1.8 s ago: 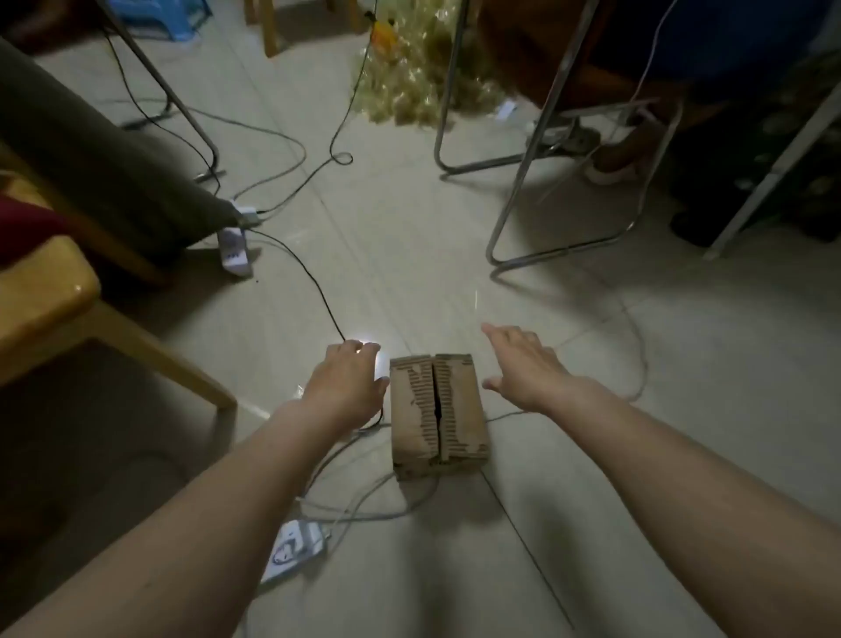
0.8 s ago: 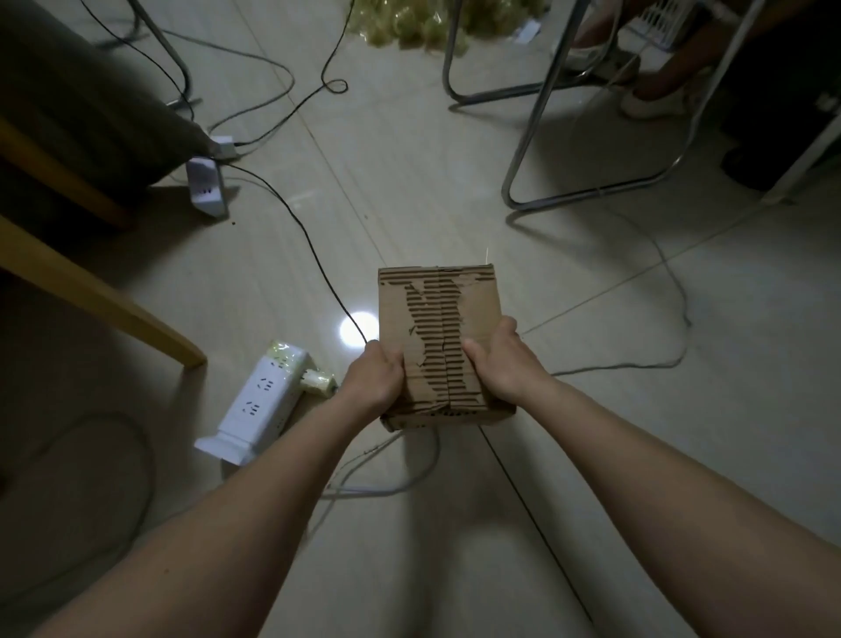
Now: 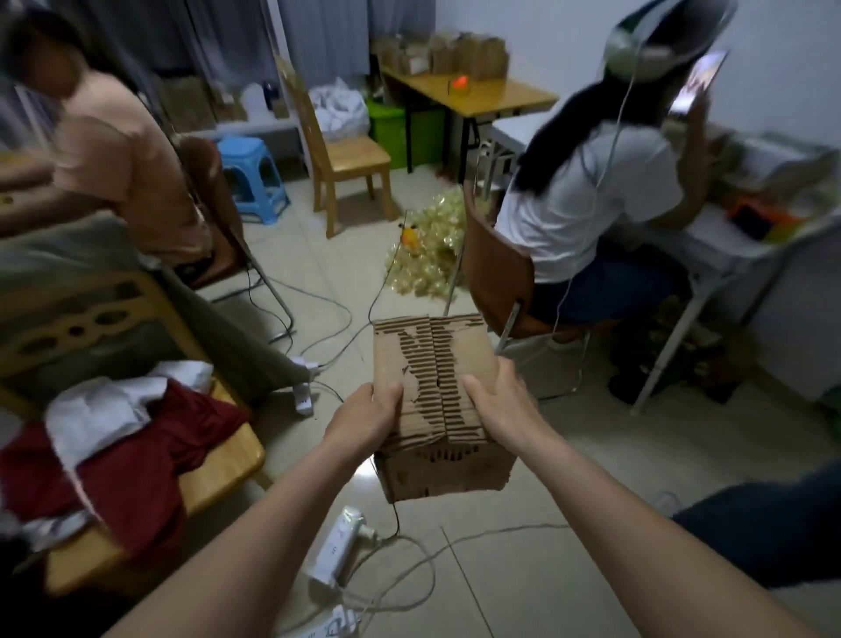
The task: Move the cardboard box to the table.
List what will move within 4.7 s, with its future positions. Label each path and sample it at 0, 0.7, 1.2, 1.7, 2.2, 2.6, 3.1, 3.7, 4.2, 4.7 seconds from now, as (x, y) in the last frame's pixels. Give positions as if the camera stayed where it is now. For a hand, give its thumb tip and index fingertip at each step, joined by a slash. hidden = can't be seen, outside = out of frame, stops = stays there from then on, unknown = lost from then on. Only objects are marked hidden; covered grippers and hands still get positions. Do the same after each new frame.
small cardboard box with torn corrugated top: (438, 399) (489, 308) (530, 253) (447, 128) (400, 49) (368, 38) (342, 17) (359, 24) (379, 30) (397, 35)
left hand: (398, 376)/(392, 389) (454, 280)/(440, 275) (521, 219)/(458, 229) (434, 120)/(402, 128) (387, 52)/(367, 52) (350, 41)/(340, 39) (325, 19)/(322, 17) (346, 23)/(346, 23) (369, 30)/(370, 32) (390, 34)/(391, 34)
right hand: (467, 370)/(488, 360) (503, 276)/(547, 231) (532, 230)/(550, 199) (453, 121)/(474, 112) (412, 51)/(428, 40) (386, 39)/(394, 31) (360, 17)/(369, 13) (375, 26)/(381, 23) (389, 28)/(398, 29) (406, 34)/(416, 35)

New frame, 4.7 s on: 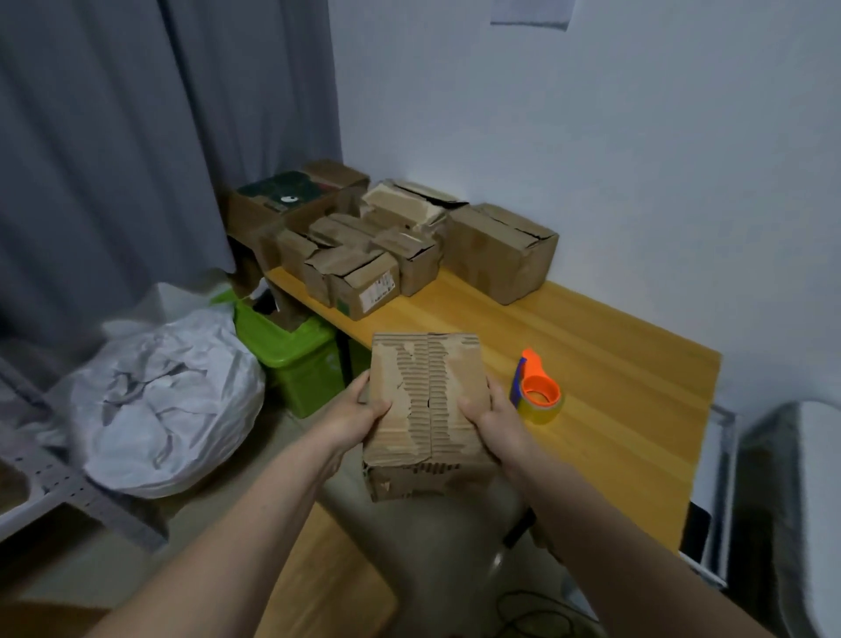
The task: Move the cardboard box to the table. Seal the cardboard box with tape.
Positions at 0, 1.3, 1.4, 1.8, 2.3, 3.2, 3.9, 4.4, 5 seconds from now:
small cardboard box with torn corrugated top: (428, 412) (470, 301) (470, 304) (470, 300) (480, 294) (488, 290) (489, 289) (485, 295) (485, 295)
orange and blue tape dispenser: (535, 387) (535, 387) (535, 387) (535, 387) (535, 387) (525, 379) (561, 346) (530, 285) (523, 278)
left hand: (389, 395)/(372, 365) (455, 288)/(434, 276) (453, 292)/(432, 281) (451, 284)/(449, 257) (464, 301)/(457, 265) (483, 310)/(504, 280) (483, 310)/(507, 288) (496, 226)/(508, 241) (496, 222)/(503, 233)
right hand: (460, 397)/(476, 369) (496, 288)/(497, 286) (497, 291)/(494, 288) (507, 293)/(531, 300) (508, 292)/(529, 287) (529, 334)/(531, 345) (547, 339)/(553, 336) (527, 273)/(532, 276) (513, 263)/(522, 269)

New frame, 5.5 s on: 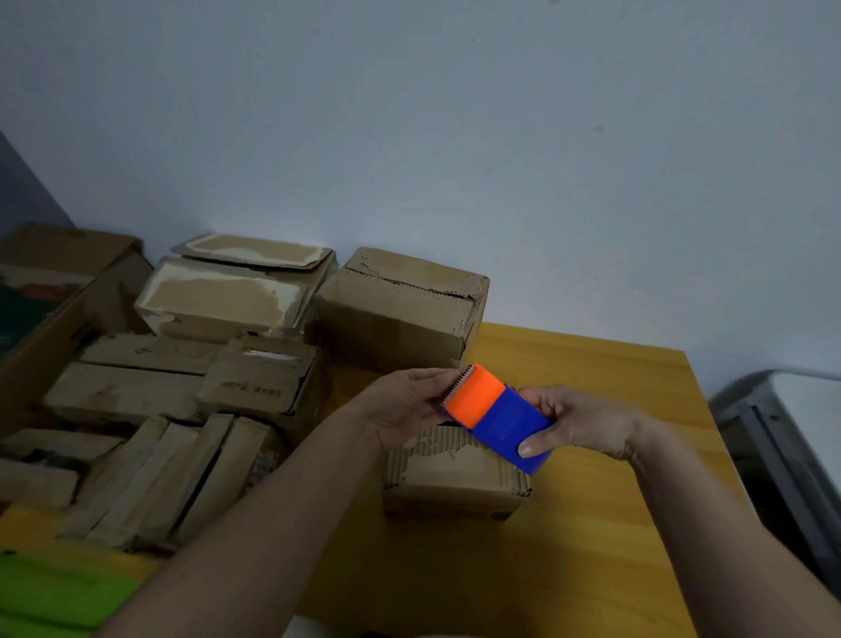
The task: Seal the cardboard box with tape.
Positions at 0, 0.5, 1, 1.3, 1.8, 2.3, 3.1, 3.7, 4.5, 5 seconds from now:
small cardboard box with torn corrugated top: (455, 467) (455, 467) (455, 467) (455, 467) (455, 467) (455, 467) (457, 444) (461, 438) stops
orange and blue tape dispenser: (499, 418) (494, 414) (509, 430) (494, 417) (479, 410) (475, 409) (498, 408) (558, 413) (609, 419) (611, 418)
left hand: (458, 374)/(471, 378) (441, 363)/(447, 371) (381, 385)/(385, 395) (371, 402)/(373, 405) (378, 414)/(383, 423) (372, 431)/(360, 443) (453, 492)/(423, 398) (469, 493)/(436, 391) (477, 486)/(430, 389) (477, 487)/(434, 389)
right hand: (518, 456)/(504, 428) (503, 435)/(491, 424) (496, 423)/(509, 429) (466, 412)/(497, 409) (454, 411)/(492, 405) (452, 409)/(490, 404) (470, 414)/(503, 409) (528, 414)/(560, 418) (579, 425)/(601, 425) (584, 424)/(603, 424)

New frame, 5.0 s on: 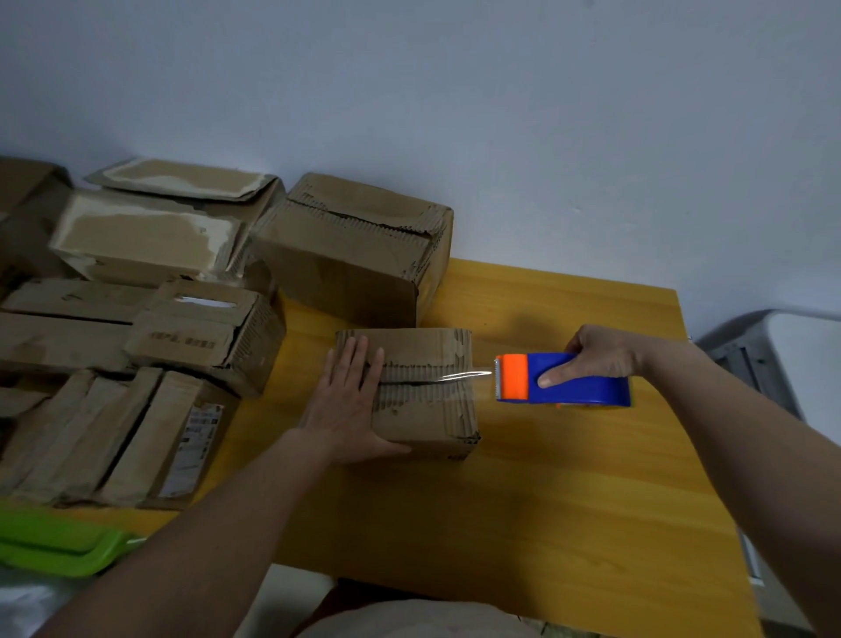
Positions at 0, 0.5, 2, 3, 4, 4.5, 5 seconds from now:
orange and blue tape dispenser: (562, 379) (565, 387) (562, 404) (533, 436) stops
left hand: (414, 447)/(375, 342) (413, 447)/(365, 343) (418, 445)/(390, 346) (411, 422)/(335, 352) (342, 368)/(359, 372) (371, 374)/(354, 371) (354, 371)/(355, 373)
right hand: (535, 383)/(559, 381) (553, 400)/(566, 390) (546, 396)/(582, 414) (463, 377)/(461, 380) (469, 355)/(462, 387) (386, 369)/(483, 339) (446, 367)/(465, 358)

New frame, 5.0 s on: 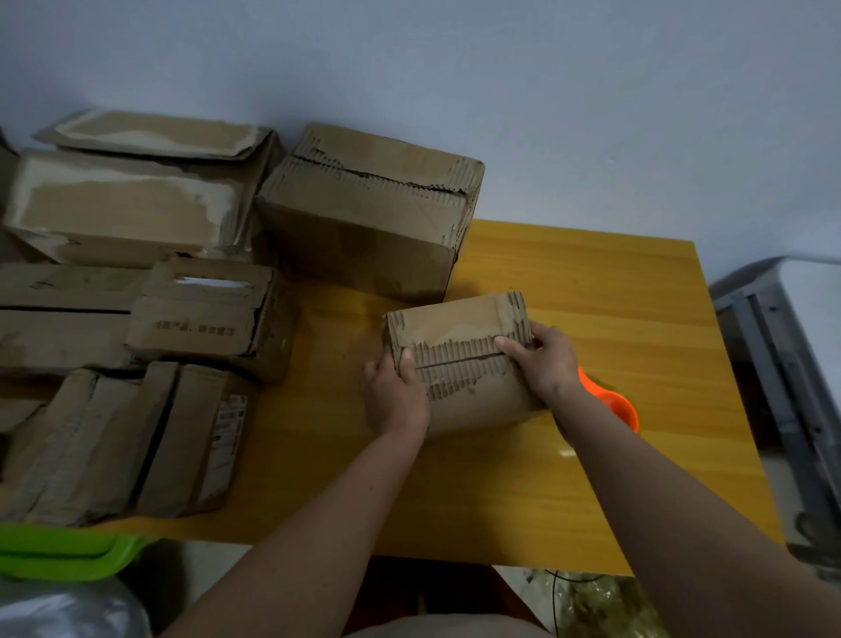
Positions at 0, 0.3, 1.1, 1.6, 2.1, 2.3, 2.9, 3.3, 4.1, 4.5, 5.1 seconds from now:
small cardboard box with torn corrugated top: (463, 362) (463, 361) (460, 364) (460, 367) (464, 370) (464, 382) (496, 397) (513, 368) (507, 354) stops
orange and blue tape dispenser: (605, 401) (605, 401) (605, 401) (605, 401) (605, 401) (605, 401) (605, 401) (607, 417) (610, 385) (666, 404) (669, 473)
left hand: (400, 349)/(394, 350) (412, 350)/(376, 344) (414, 361)/(403, 356) (397, 357)/(408, 371) (386, 352)/(404, 387) (381, 348)/(383, 359) (515, 410)/(500, 345) (470, 418)/(543, 388) (525, 428)/(528, 420) (545, 318)/(544, 327) (586, 372)/(586, 381)
right hand: (496, 338)/(511, 327) (497, 324)/(527, 337) (502, 359)/(515, 333) (518, 346)/(521, 371) (546, 353)/(535, 390) (557, 360)/(544, 371) (568, 401)/(585, 419) (609, 414)/(601, 445) (601, 411)/(609, 420) (699, 457)/(672, 436) (677, 503)/(636, 471)

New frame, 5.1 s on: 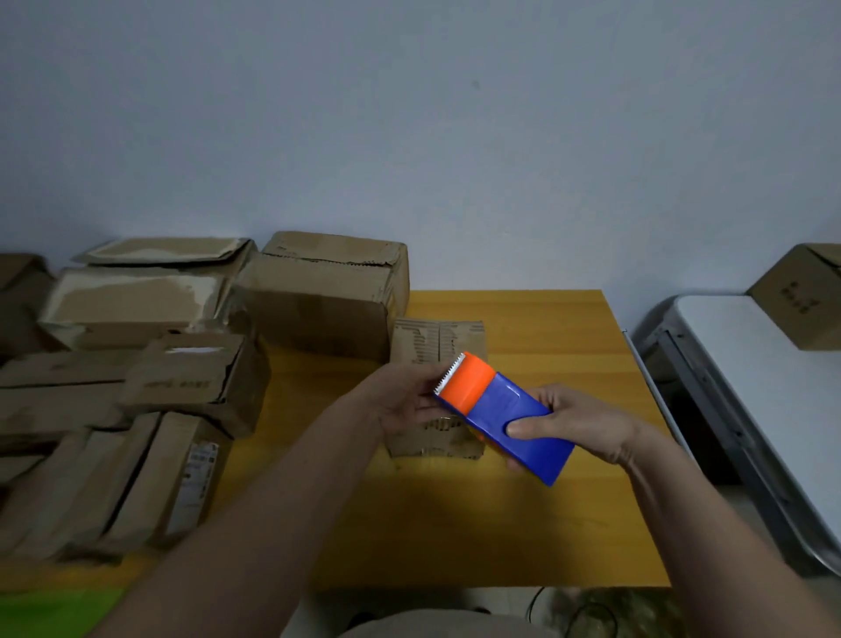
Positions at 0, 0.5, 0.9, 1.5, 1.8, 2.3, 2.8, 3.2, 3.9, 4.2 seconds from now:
orange and blue tape dispenser: (503, 416) (491, 435) (490, 438) (477, 404) (464, 398) (461, 401) (485, 408) (522, 408) (568, 425) (570, 429)
left hand: (455, 363)/(461, 373) (410, 393)/(411, 397) (396, 407)/(400, 411) (369, 396)/(375, 403) (368, 399)/(375, 408) (371, 413)/(349, 405) (376, 449)/(397, 392) (400, 429)/(409, 380) (437, 460)/(441, 393) (461, 462)/(473, 402)
right hand: (505, 432)/(494, 428) (491, 448)/(486, 443) (481, 450)/(481, 448) (445, 399)/(468, 400) (433, 397)/(454, 392) (430, 399)/(454, 396) (458, 411)/(482, 416) (488, 412)/(520, 421) (542, 424)/(560, 435) (542, 427)/(559, 439)

